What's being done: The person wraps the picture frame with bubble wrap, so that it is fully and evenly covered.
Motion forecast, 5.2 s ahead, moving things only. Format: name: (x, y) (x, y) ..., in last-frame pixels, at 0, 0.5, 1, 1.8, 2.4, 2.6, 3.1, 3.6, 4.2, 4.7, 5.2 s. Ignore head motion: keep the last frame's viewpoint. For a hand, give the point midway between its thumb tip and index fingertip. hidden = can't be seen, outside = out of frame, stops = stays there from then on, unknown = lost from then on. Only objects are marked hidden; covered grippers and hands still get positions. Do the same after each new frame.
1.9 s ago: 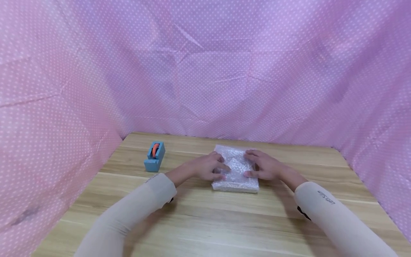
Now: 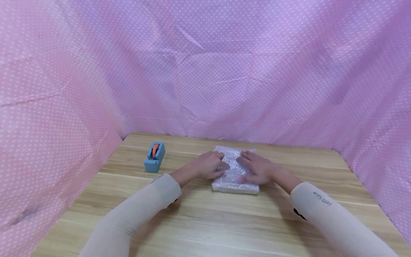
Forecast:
strip of clear tape: hidden hidden hidden hidden hidden hidden (150, 158) (151, 155) (148, 159) (147, 164) (146, 169)
left hand: (227, 173) (228, 178) (228, 177) (183, 144) (147, 159) (148, 159) (148, 158) (148, 157) (142, 161) (140, 170) (142, 176)

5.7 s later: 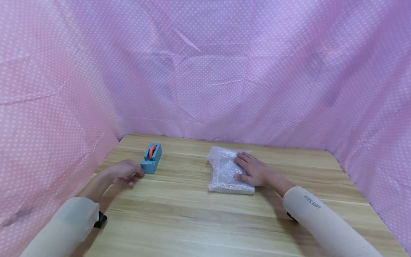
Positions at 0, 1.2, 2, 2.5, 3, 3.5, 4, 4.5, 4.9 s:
strip of clear tape: (142, 171) (198, 160) (226, 160) (231, 156) (228, 152) (227, 158) (230, 158) (229, 161) (226, 161)
left hand: (139, 176) (196, 164) (224, 165) (230, 159) (227, 151) (222, 160) (226, 158) (226, 162) (222, 162)

